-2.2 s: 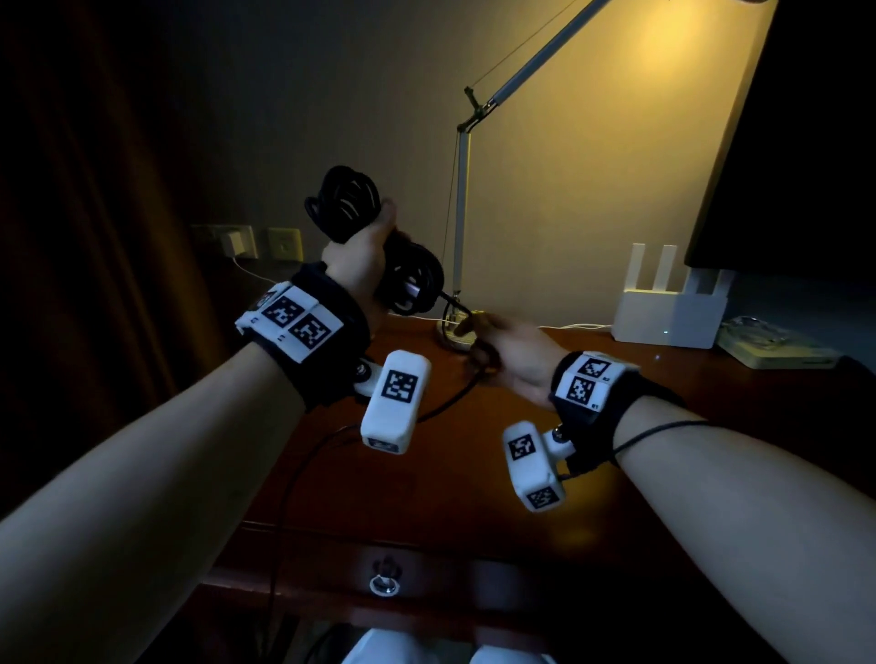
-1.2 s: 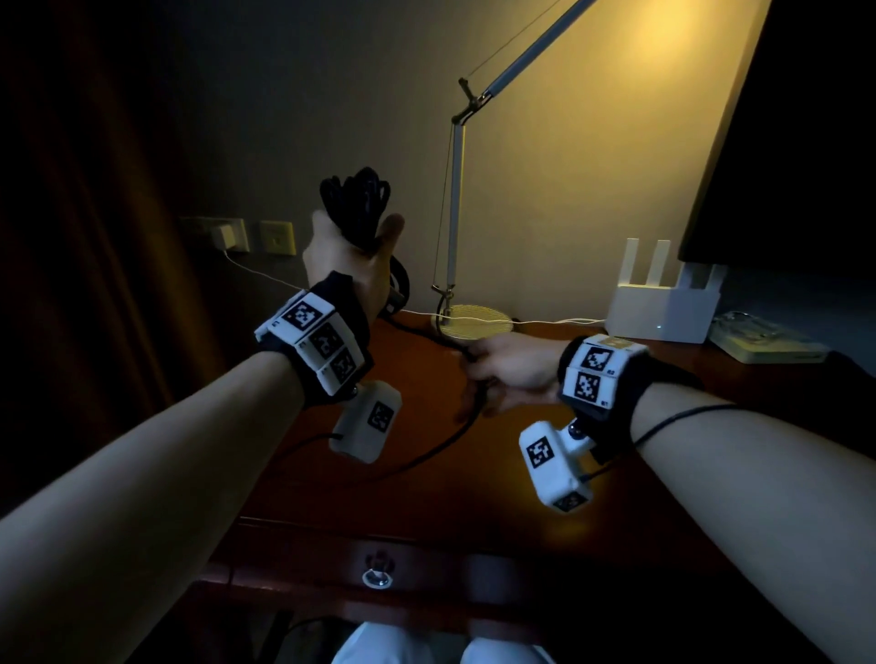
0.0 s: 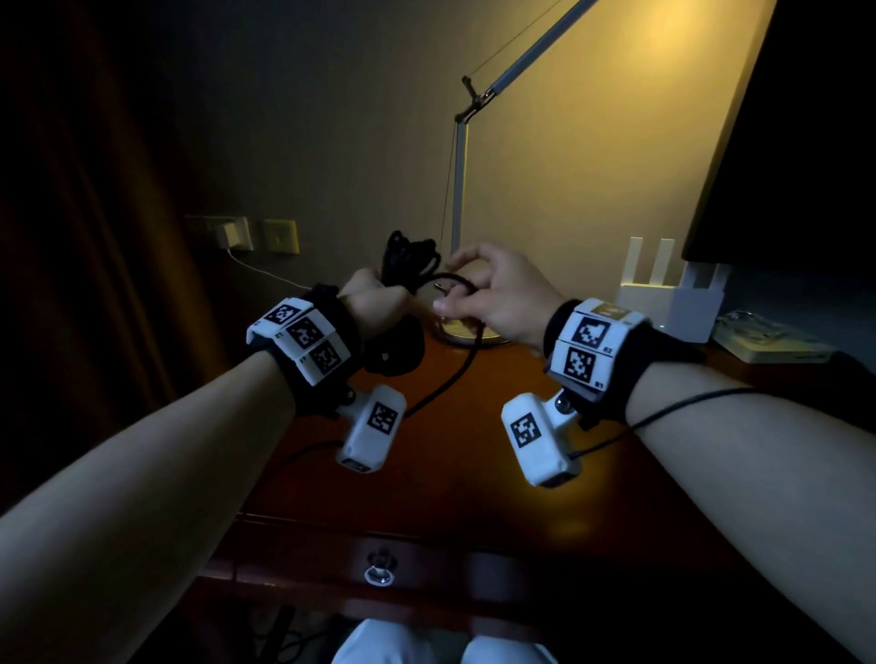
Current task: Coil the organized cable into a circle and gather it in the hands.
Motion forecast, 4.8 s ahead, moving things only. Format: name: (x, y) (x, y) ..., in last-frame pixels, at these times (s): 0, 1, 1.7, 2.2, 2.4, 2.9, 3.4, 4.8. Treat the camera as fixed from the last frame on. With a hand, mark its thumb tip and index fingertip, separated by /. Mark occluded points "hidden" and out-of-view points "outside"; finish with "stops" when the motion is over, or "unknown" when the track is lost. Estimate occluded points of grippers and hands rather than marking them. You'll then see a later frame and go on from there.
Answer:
black coiled cable: (405, 294) (405, 277) (411, 282) (387, 250) (386, 242) (391, 273) (378, 236) (402, 325)
left hand: (424, 306)/(406, 295) (445, 267)/(429, 288) (437, 281)/(445, 279) (413, 244)/(422, 248) (415, 236)/(422, 237) (419, 260)/(419, 271) (402, 224)/(405, 236) (423, 254)/(427, 291)
right hand: (437, 303)/(441, 275) (470, 241)/(437, 295) (438, 281)/(424, 302) (432, 350)/(425, 337) (423, 346)/(420, 355) (435, 329)/(418, 313) (435, 364)/(441, 374) (411, 318)/(423, 290)

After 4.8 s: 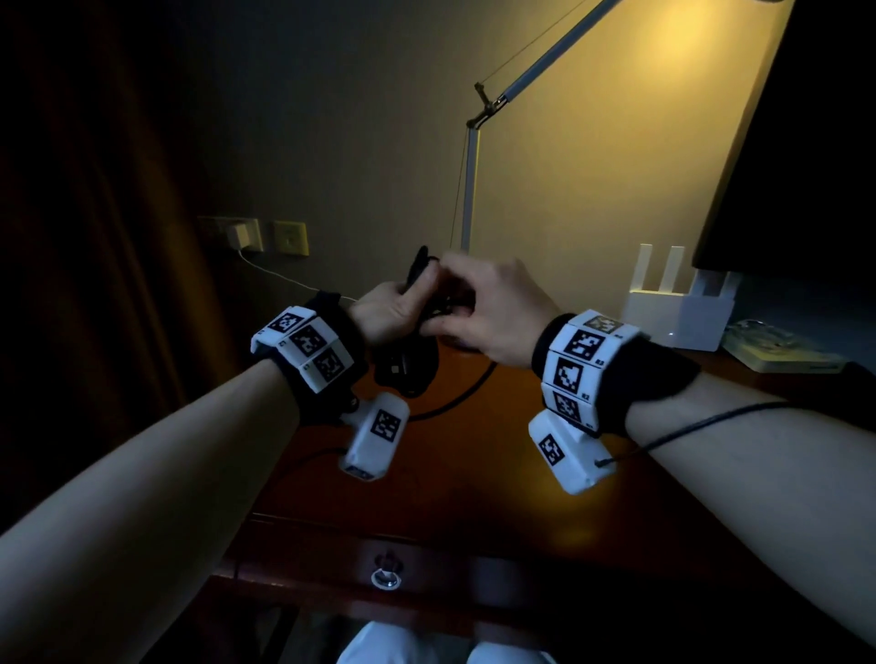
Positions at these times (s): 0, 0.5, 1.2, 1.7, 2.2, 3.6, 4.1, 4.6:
black coiled cable: (415, 329) (422, 302) (441, 312) (443, 315) (441, 299) (392, 262) (413, 324) (405, 299)
left hand: (437, 258)/(439, 295) (438, 308)/(429, 289) (486, 324)/(480, 329) (485, 309)/(483, 326) (477, 272)/(488, 293) (430, 229)/(403, 242) (450, 271)/(422, 322) (420, 317)/(394, 307)
right hand: (424, 321)/(437, 294) (451, 312)/(461, 308) (485, 232)/(500, 279) (477, 242)/(492, 265) (469, 271)/(472, 267) (433, 339)/(472, 367) (440, 322)/(438, 302) (456, 300)/(456, 286)

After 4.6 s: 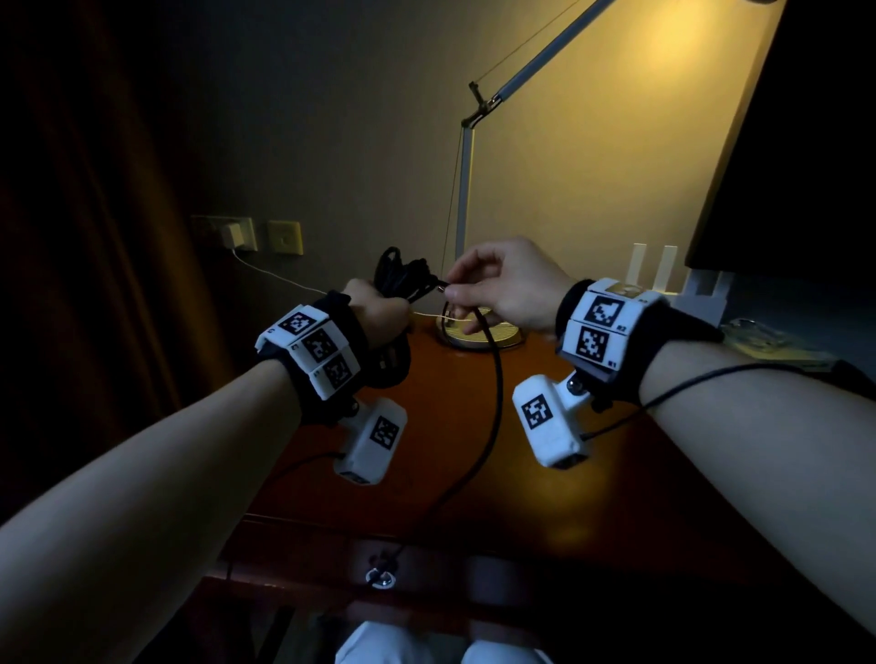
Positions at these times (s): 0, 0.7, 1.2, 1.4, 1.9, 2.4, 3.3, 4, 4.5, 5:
black coiled cable: (398, 298) (419, 309) (426, 284) (423, 282) (403, 252) (392, 261) (422, 323) (416, 310) (424, 330) (422, 300)
left hand: (414, 316)/(388, 306) (444, 313)/(445, 322) (455, 280)/(470, 294) (450, 273)/(462, 285) (420, 235)/(415, 253) (411, 250)/(382, 228) (478, 338)/(442, 332) (438, 314)/(423, 313) (446, 321)/(449, 324) (448, 292)/(455, 299)
right hand: (449, 299)/(449, 286) (474, 246)/(468, 251) (459, 285)/(449, 300) (444, 297)/(432, 311) (446, 335)/(425, 349) (438, 365)/(428, 367) (442, 314)/(470, 292) (459, 308)/(459, 309) (459, 270)/(457, 289) (447, 355)/(438, 355)

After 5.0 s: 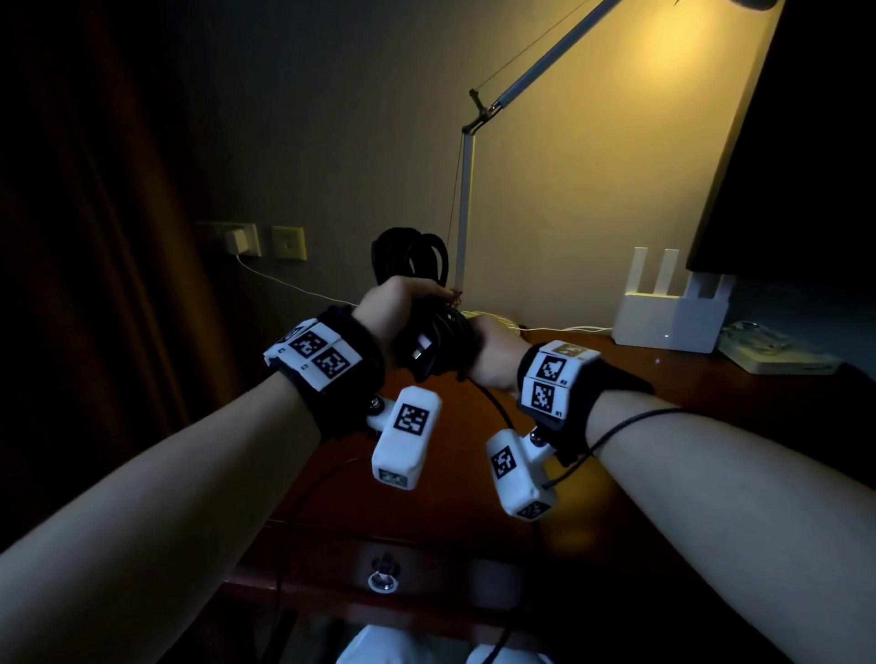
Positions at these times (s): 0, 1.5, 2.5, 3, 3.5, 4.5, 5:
black coiled cable: (423, 305) (400, 311) (403, 319) (425, 318) (429, 307) (413, 296) (399, 281)
left hand: (448, 297)/(456, 304) (443, 296)/(405, 321) (430, 326)/(395, 333) (452, 310)/(464, 324) (455, 297)/(460, 310) (440, 286)/(432, 305) (409, 251)/(407, 276)
right hand: (448, 359)/(439, 359) (427, 348)/(417, 346) (459, 285)/(475, 297) (456, 259)/(454, 305) (456, 288)/(461, 313) (459, 350)/(445, 361) (428, 376)/(424, 387)

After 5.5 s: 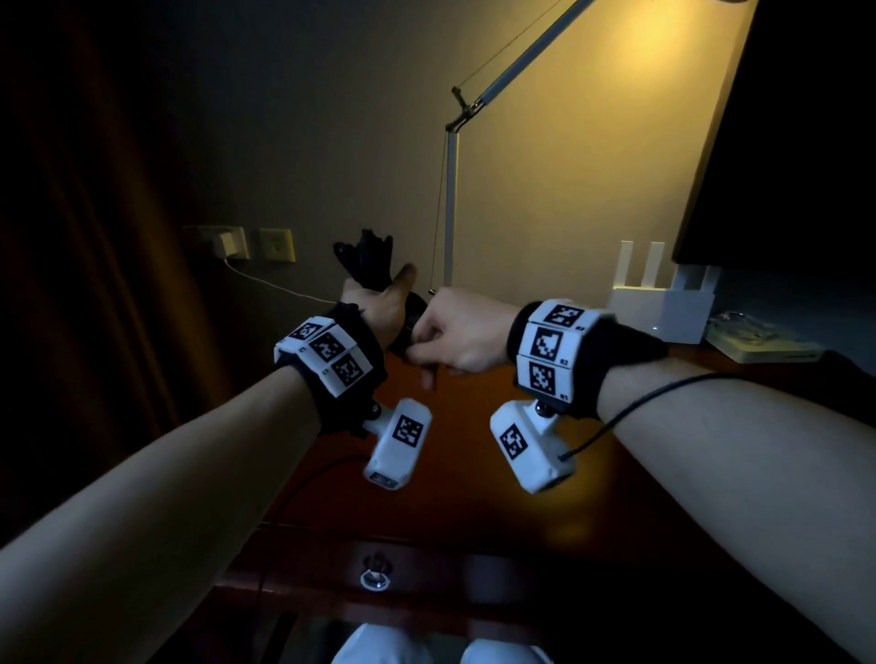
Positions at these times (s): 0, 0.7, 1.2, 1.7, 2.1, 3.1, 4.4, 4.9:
black coiled cable: (382, 285) (404, 317) (392, 312) (390, 311) (399, 311) (410, 308) (394, 322) (389, 326)
left hand: (417, 260)/(386, 271) (433, 299)/(432, 306) (413, 303)/(438, 308) (411, 300)/(412, 308) (421, 289)/(437, 304) (427, 284)/(452, 296) (423, 291)/(453, 304) (410, 308)/(408, 321)
right hand: (405, 351)/(431, 373) (431, 294)/(433, 294) (420, 291)/(413, 293) (431, 300)/(417, 293) (426, 299)/(421, 291) (434, 285)/(455, 290) (426, 312)/(432, 311) (433, 304)/(444, 322)

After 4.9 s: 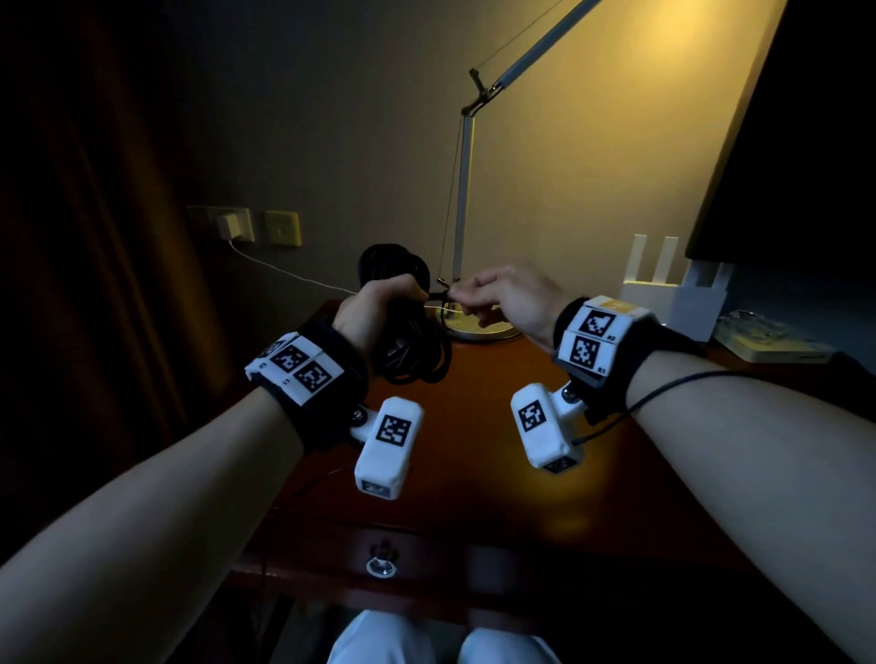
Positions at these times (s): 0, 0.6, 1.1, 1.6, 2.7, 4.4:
black coiled cable: (404, 312) (416, 308) (424, 307) (432, 320) (406, 316) (367, 190)
left hand: (427, 294)/(422, 308) (435, 286)/(449, 293) (443, 300)/(447, 306) (456, 299)/(467, 306) (453, 286)/(453, 316) (392, 168)/(396, 195)
right hand: (451, 291)/(460, 310) (447, 290)/(446, 306) (474, 287)/(472, 293) (458, 308)/(450, 308) (446, 296)/(431, 293) (393, 190)/(391, 180)

